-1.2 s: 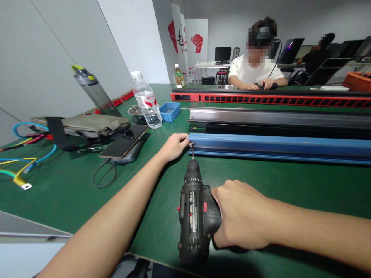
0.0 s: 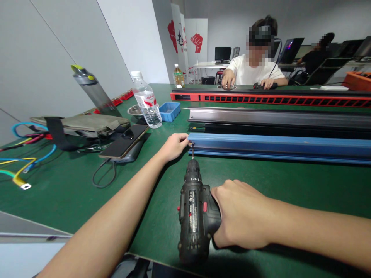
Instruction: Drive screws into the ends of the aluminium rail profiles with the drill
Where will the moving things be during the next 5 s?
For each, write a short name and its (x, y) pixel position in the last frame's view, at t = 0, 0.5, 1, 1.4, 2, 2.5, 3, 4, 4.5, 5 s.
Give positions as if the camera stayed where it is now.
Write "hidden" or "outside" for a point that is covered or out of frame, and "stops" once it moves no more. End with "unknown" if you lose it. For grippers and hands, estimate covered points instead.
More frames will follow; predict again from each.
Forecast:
black cordless drill: (195, 212) (195, 212) (195, 212) (195, 212) (197, 219) stops

